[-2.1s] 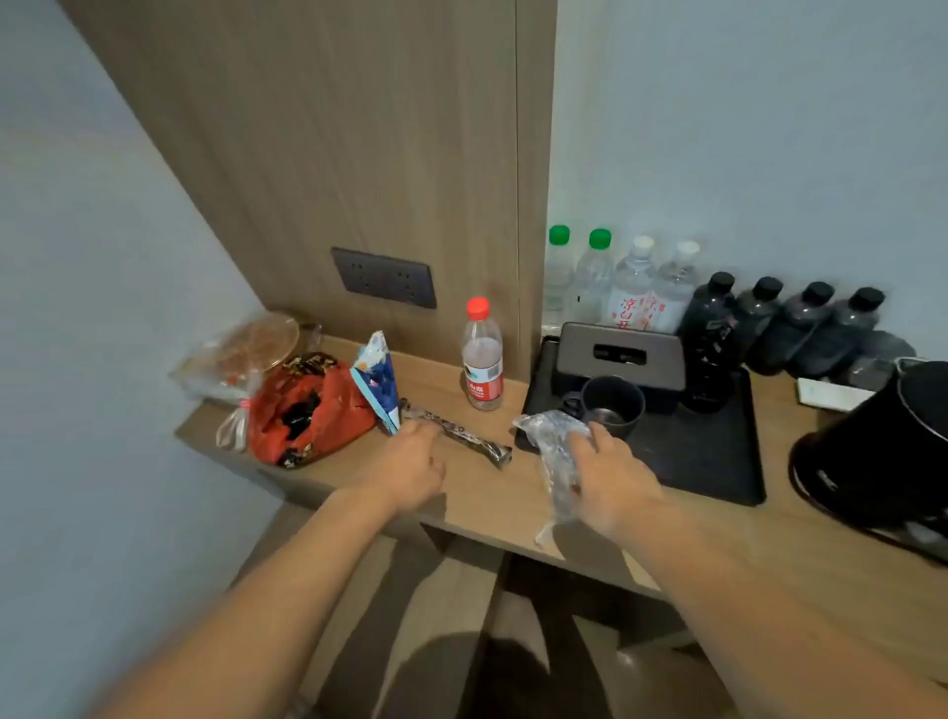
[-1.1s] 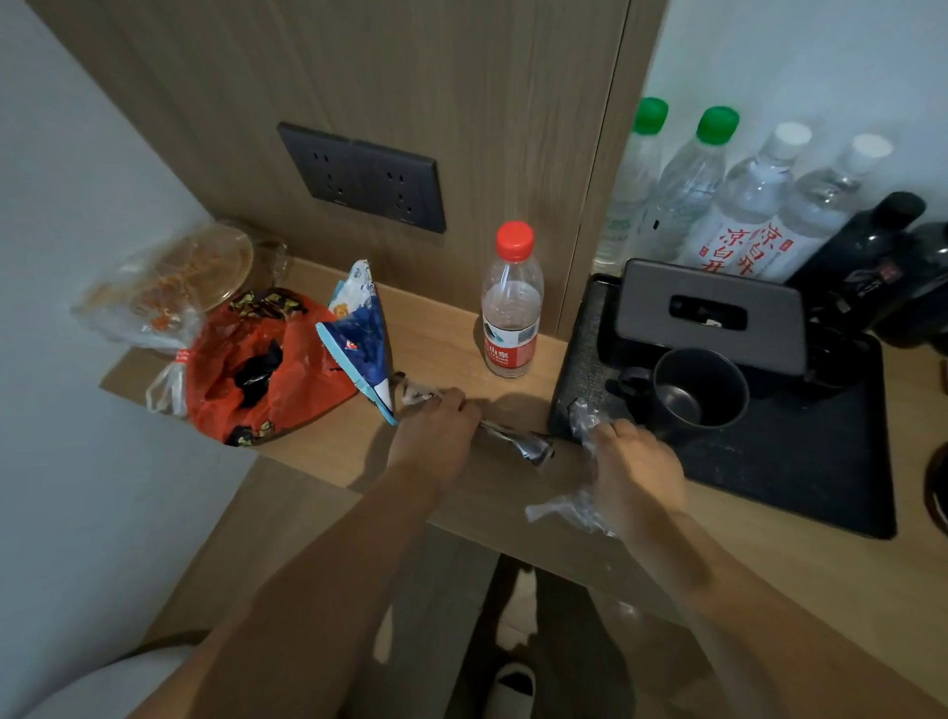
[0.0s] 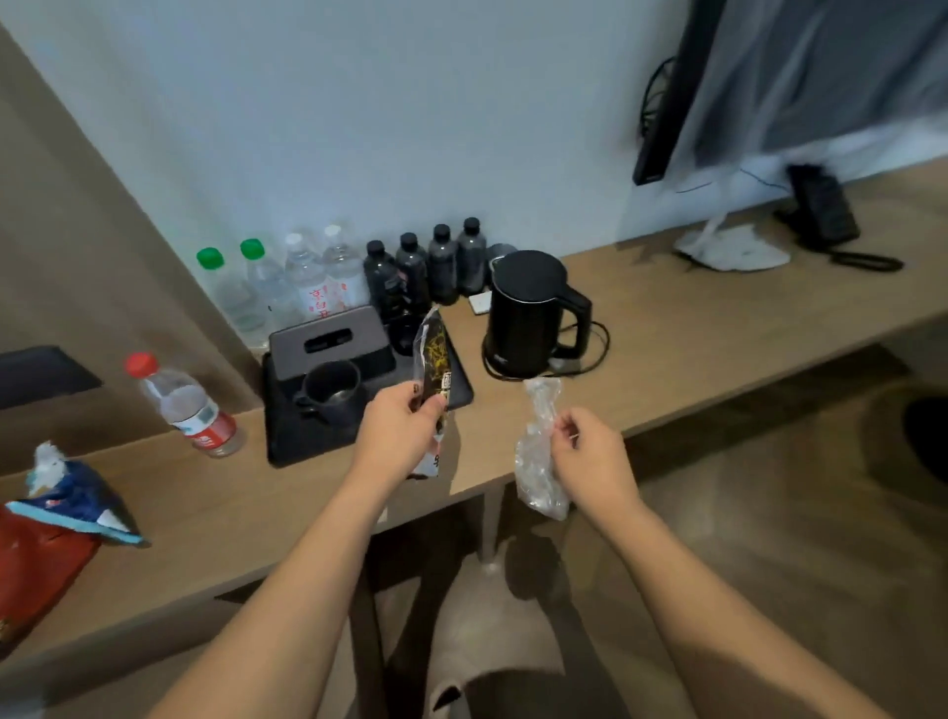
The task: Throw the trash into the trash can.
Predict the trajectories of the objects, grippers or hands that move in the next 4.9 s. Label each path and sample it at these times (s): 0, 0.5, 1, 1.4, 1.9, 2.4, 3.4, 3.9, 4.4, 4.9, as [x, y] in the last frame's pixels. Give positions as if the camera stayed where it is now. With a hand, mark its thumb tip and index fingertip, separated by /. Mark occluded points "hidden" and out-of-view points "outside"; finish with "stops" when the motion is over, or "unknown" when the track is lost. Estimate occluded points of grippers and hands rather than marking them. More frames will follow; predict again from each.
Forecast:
dark snack wrapper: [432, 378] [884, 419] outside outside outside outside outside outside hidden hidden
clear plastic wrapper: [539, 451] outside outside outside outside outside outside outside outside outside
left hand: [440, 394]/[443, 405] [898, 439]/[885, 454] outside outside outside outside outside outside outside outside
right hand: [554, 427]/[550, 437] outside outside outside outside outside outside outside outside outside

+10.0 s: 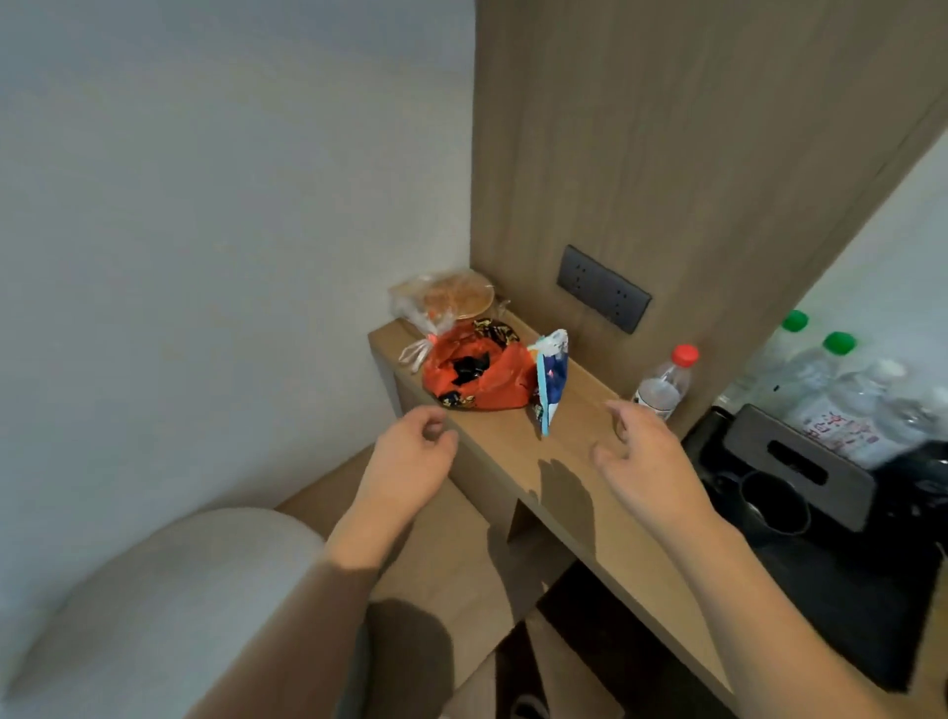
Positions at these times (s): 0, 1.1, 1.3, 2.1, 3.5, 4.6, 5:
blue and white packet: [550, 379] [572, 347] [587, 343] outside hidden hidden hidden
red-capped water bottle: [661, 390] [656, 398] [685, 425] hidden hidden hidden hidden
left hand: [450, 433]/[444, 411] [565, 343]/[571, 346] [583, 344]/[588, 337] outside unknown
right hand: [592, 447]/[602, 398] [672, 348]/[690, 350] [713, 375]/[736, 382] unknown

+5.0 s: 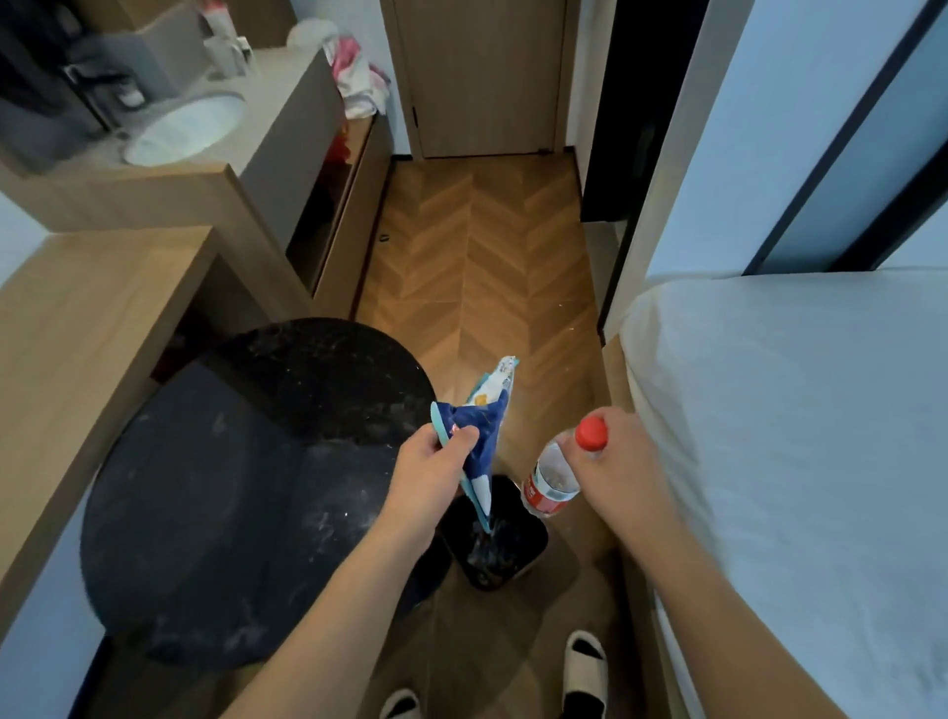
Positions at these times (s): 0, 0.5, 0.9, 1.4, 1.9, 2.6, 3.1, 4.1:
blue and white packet: [478, 433] [517, 462] [503, 520] [499, 537] [493, 538] [493, 538] [493, 538] hidden
red-capped water bottle: [558, 470] [538, 485] [516, 522] [510, 533] [508, 530] [512, 512] [512, 512] hidden
left hand: [473, 427]/[479, 433] [505, 475]/[508, 480] [496, 511]/[489, 514] [493, 540]/[484, 529] [488, 523]/[482, 509] [495, 422]/[488, 401] [368, 375]/[350, 350] outside
right hand: [564, 436]/[580, 431] [543, 465]/[554, 457] [509, 510]/[518, 506] [509, 531]/[507, 516] [502, 530]/[499, 510] [534, 445]/[528, 404] [461, 393]/[448, 349] outside

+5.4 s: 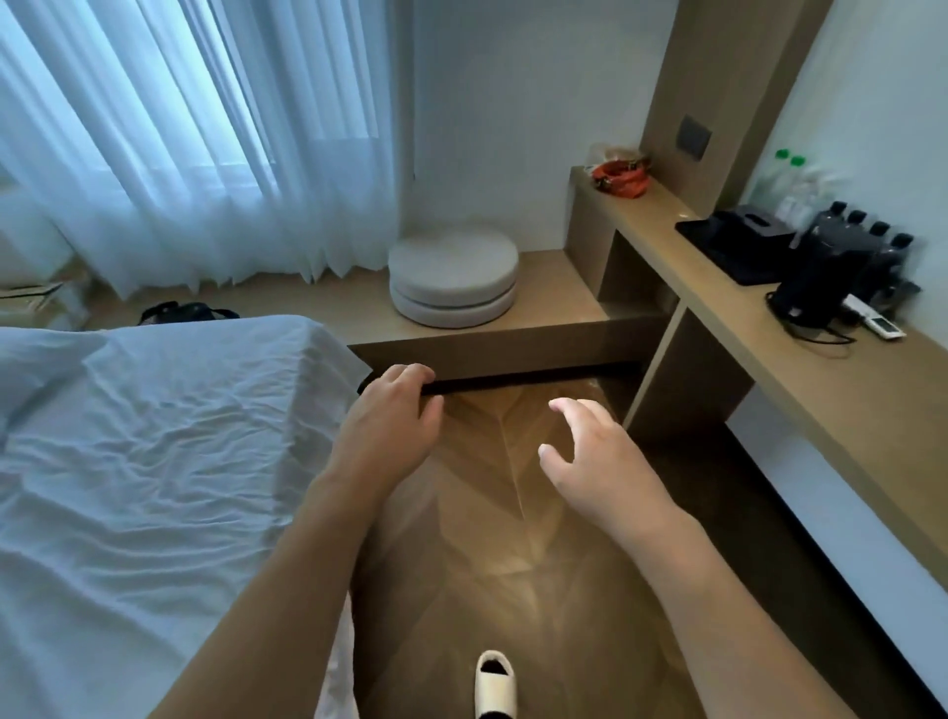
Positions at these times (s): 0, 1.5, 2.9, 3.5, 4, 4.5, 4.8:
food bowl in clear plastic bag: [615, 154] [615, 154] [615, 154] [620, 154] [618, 131] [611, 127] [634, 140]
left hand: [440, 395]/[435, 374] [441, 136]/[438, 136] [593, 139]/[592, 140] [615, 160]/[609, 169] [608, 137]/[607, 140] [599, 129]/[596, 137] [616, 143]/[614, 145]
right hand: [540, 441]/[549, 395] [482, 155]/[488, 146] [627, 162]/[637, 171] [646, 183]/[647, 180] [642, 167]/[642, 165] [627, 159]/[625, 158] [635, 178]/[633, 178]

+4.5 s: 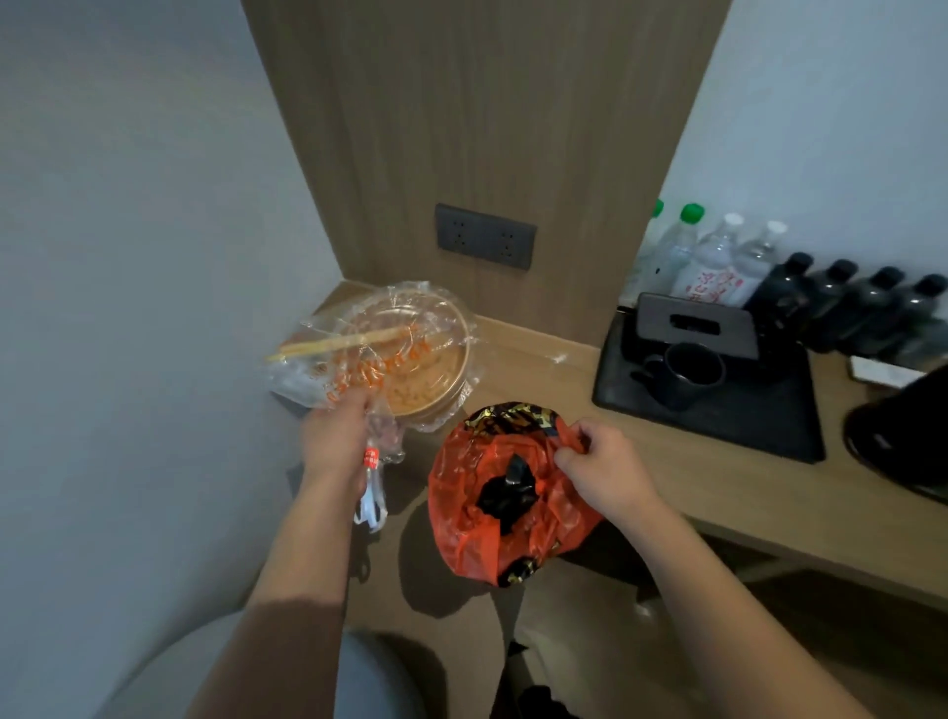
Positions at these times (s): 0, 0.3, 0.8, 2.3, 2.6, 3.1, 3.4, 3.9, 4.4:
food bowl in clear plastic bag: [388, 356] [560, 416] outside hidden hidden hidden hidden hidden outside
red and black plastic bag: [508, 494] [654, 602] outside hidden hidden hidden hidden hidden hidden
left hand: [374, 390]/[378, 405] [530, 459]/[534, 470] outside unknown
right hand: [554, 446]/[557, 454] [727, 561]/[728, 568] outside unknown

